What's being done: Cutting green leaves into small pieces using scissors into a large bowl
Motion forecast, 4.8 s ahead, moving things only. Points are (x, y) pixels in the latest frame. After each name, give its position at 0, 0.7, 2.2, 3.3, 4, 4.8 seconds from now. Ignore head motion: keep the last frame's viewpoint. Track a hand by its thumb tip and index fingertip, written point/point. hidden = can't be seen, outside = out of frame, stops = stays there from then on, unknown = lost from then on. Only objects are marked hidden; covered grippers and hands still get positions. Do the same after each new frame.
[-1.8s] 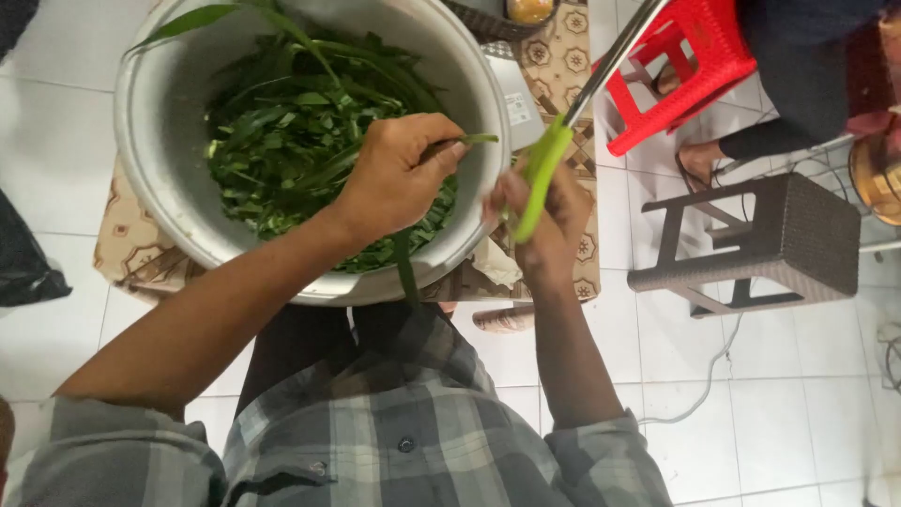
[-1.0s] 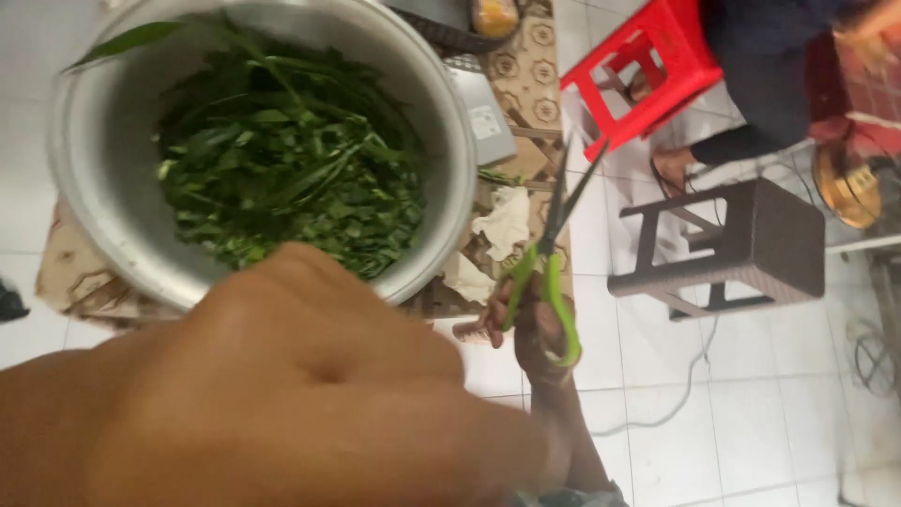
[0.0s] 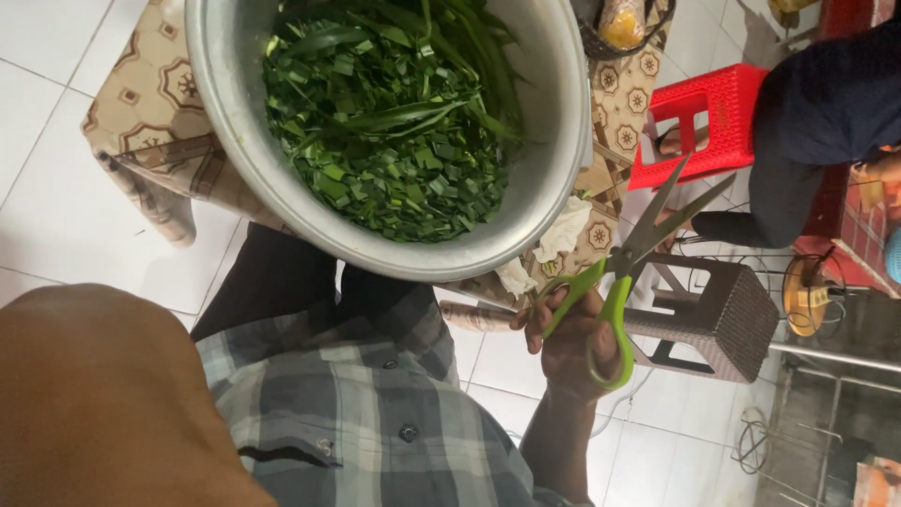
green-handled scissors: (619, 263) (599, 268) (522, 243) (486, 218) (550, 214) (501, 251)
long green leaf: hidden (488, 93) (463, 146) (403, 147) (381, 141) (469, 138)
left hand: (404, 100)/(438, 108) (472, 106)/(476, 88) (381, 154)/(382, 128) (437, 220)/(453, 201) (367, 211)/(380, 223) (447, 129)/(462, 143)
right hand: (602, 329)/(555, 302) (581, 342)/(539, 313) (532, 320)/(491, 308) (490, 274)/(453, 293) (544, 266)/(505, 273) (505, 315)/(481, 312)

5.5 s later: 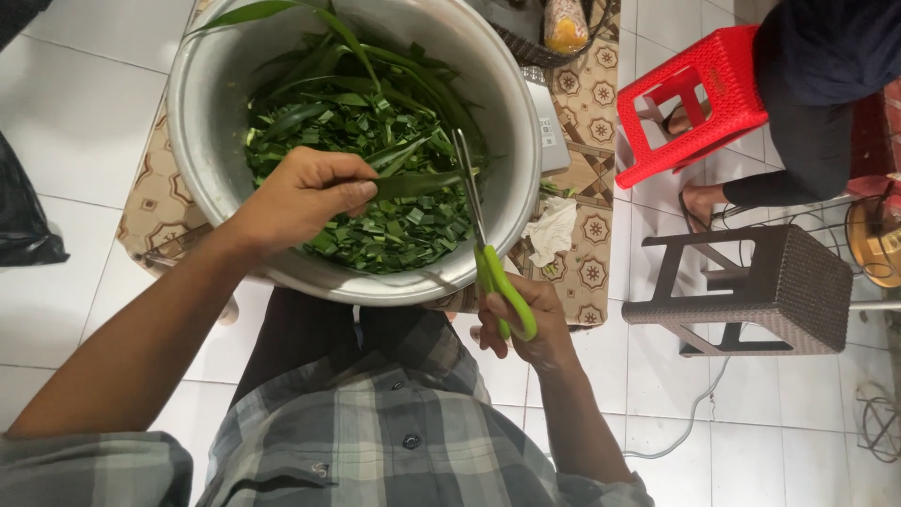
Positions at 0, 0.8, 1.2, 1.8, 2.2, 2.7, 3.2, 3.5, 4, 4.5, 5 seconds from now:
green-handled scissors: (481, 244) (471, 244) (467, 240) (462, 239) (457, 248) (456, 249) (470, 234) (467, 243) (464, 244) (464, 236) (453, 244)
left hand: (370, 186)/(386, 196) (370, 180)/(388, 186) (370, 184)/(388, 191) (380, 188)/(396, 197) (389, 184)/(403, 196) (393, 177)/(407, 192) (385, 197)/(396, 207) (376, 181)/(388, 198) (386, 185)/(399, 204) (398, 193)/(412, 202) (372, 186)/(388, 196)
right hand: (489, 299)/(480, 311) (491, 300)/(460, 315) (470, 295)/(462, 309) (474, 292)/(456, 311) (478, 308)/(457, 330) (469, 307)/(447, 319) (479, 282)/(460, 306) (482, 303)/(460, 320) (478, 297)/(453, 315) (474, 285)/(458, 304) (472, 303)/(445, 315)

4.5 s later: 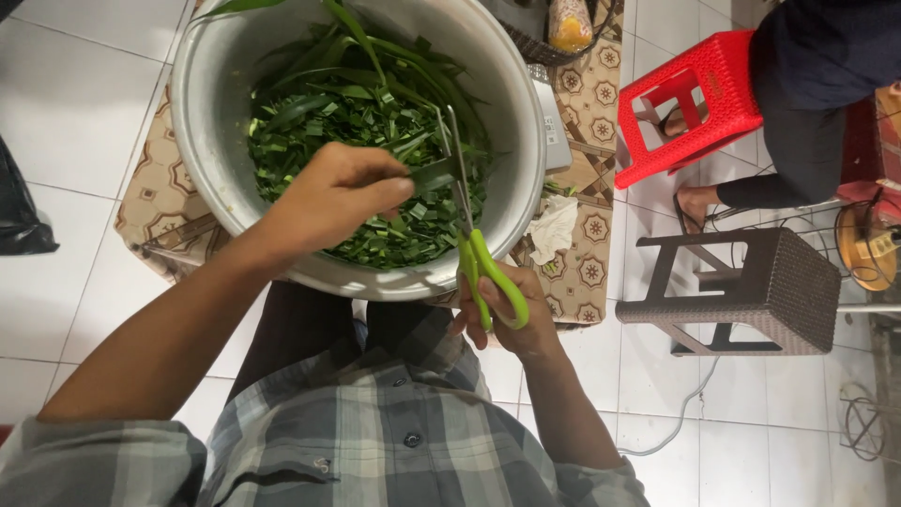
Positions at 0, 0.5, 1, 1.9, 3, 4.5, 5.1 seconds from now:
long green leaf: (428, 176) (411, 169) (418, 170) (411, 165) (386, 174) hidden hidden
left hand: (404, 186)/(418, 195) (377, 178)/(393, 189) (390, 171)/(406, 184) (374, 179)/(389, 189) (374, 183)/(391, 191) (370, 81)/(376, 70) (340, 50)/(347, 30)
right hand: (478, 280)/(461, 299) (477, 297)/(449, 309) (473, 297)/(447, 310) (480, 302)/(461, 325) (467, 288)/(452, 306) (473, 292)/(458, 298) (495, 291)/(469, 303)

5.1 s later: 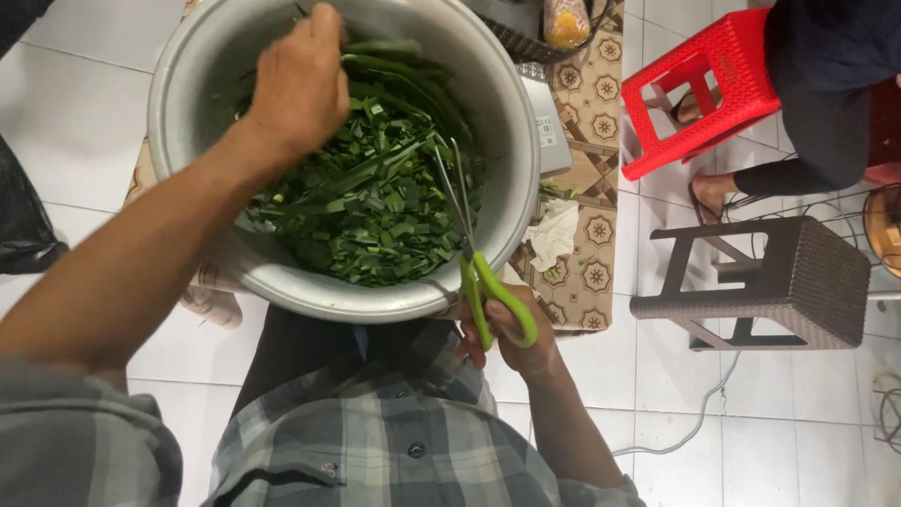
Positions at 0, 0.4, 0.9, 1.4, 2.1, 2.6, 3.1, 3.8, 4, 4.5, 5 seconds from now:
green-handled scissors: (469, 249) (448, 241) (453, 236) (456, 250) (446, 257) (449, 259) (455, 248) (446, 256) (451, 255) (445, 254) (459, 250)
long arching green leaf: (321, 20) (408, 149) (415, 178) (388, 184) (397, 194) (399, 194) (402, 204) (400, 208) (394, 204) (408, 204) (396, 193)
left hand: (325, 63)/(331, 44) (377, 135)/(369, 157) (390, 162)/(391, 192) (356, 181)/(365, 201) (375, 187)/(384, 208) (376, 190)/(389, 207) (377, 207)/(385, 221) (373, 204)/(384, 221) (372, 201)/(383, 219) (389, 200)/(398, 217) (369, 200)/(379, 217)
right hand: (488, 306)/(463, 317) (471, 303)/(443, 312) (467, 284)/(446, 310) (479, 301)/(445, 320) (467, 315)/(446, 336) (472, 313)/(443, 328) (471, 298)/(453, 321) (468, 310)/(440, 331) (459, 307)/(447, 325) (463, 306)/(448, 329) (469, 301)/(453, 322)

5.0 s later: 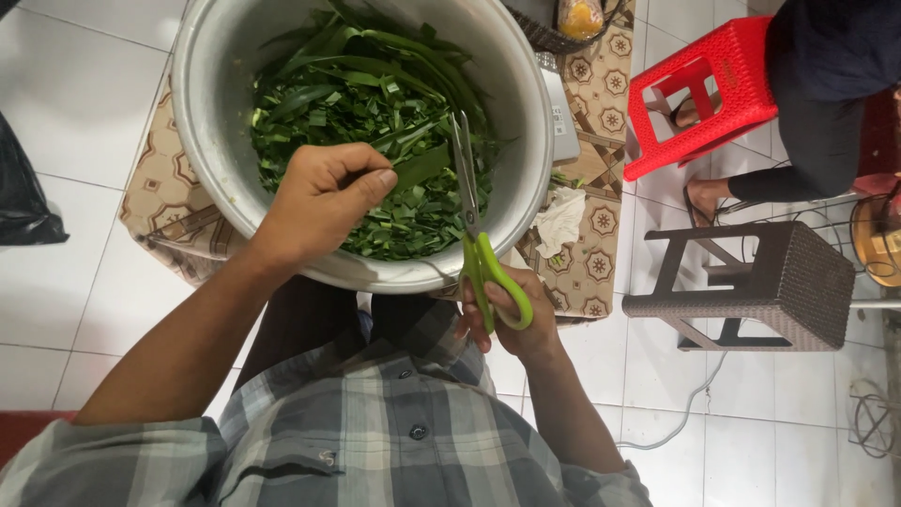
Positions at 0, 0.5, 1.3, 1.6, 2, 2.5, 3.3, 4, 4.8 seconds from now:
green-handled scissors: (473, 231) (481, 241) (477, 227) (480, 225) (478, 228) (470, 227) (464, 233) (470, 249) (452, 252)
long arching green leaf: (417, 169) (428, 178) (442, 176) (436, 174) (438, 171) (435, 173) (434, 173) (410, 164) (412, 184)
left hand: (388, 176)/(397, 194) (399, 184)/(406, 205) (413, 176)/(421, 192) (409, 175)/(420, 190) (418, 173)/(424, 188) (416, 171)/(424, 187) (417, 175)/(427, 193) (377, 177)/(389, 186) (392, 186)/(403, 194)
right hand: (482, 282)/(464, 303) (505, 293)/(466, 310) (492, 284)/(468, 290) (488, 279)/(475, 287) (502, 283)/(469, 292) (479, 279)/(470, 291) (479, 284)/(462, 297) (497, 313)/(461, 309) (478, 311)/(453, 317)

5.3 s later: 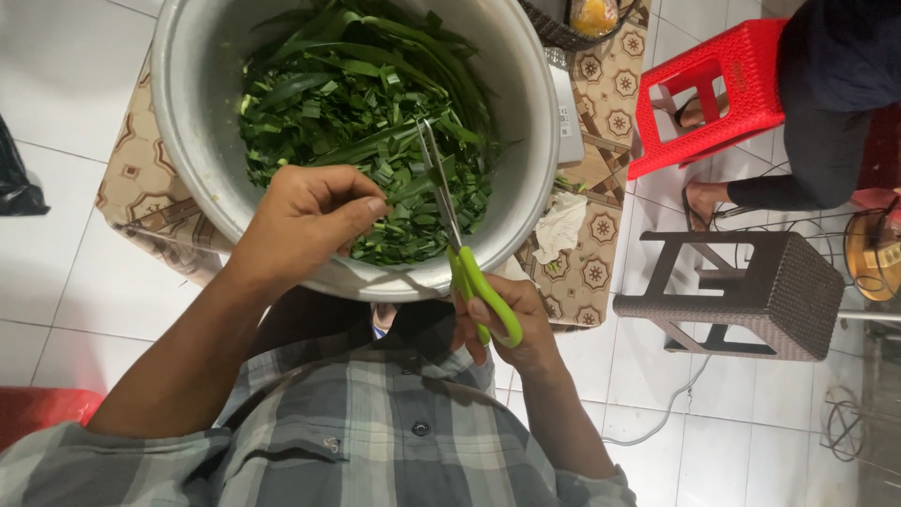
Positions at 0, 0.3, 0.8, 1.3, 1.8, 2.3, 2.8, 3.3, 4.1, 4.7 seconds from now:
green-handled scissors: (458, 248) (461, 250) (452, 250) (430, 261) (488, 249) (457, 247) (479, 239) (515, 235) (525, 239) (528, 242)
long arching green leaf: (400, 197) (400, 177) (399, 189) (396, 196) (406, 164) (429, 165) hidden hidden hidden hidden
narrow green leaf: (380, 138) (380, 138) (380, 138) (380, 138) (380, 138) (400, 135) (414, 133) (425, 132) (454, 116) (372, 83)
left hand: (374, 209)/(386, 215) (368, 194)/(378, 202) (380, 193)/(388, 202) (386, 197)/(389, 215) (396, 170)/(405, 176) (432, 174)/(424, 162) (416, 154)/(393, 180) (424, 131)/(412, 134) (439, 141)/(421, 128) (387, 44)/(386, 39)
right hand: (467, 301)/(454, 312) (469, 303)/(453, 314) (459, 309)/(449, 322) (439, 321)/(437, 332) (497, 307)/(472, 313) (474, 309)/(443, 318) (483, 293)/(467, 306) (516, 289)/(498, 300) (526, 293)/(505, 302) (527, 296)/(507, 304)

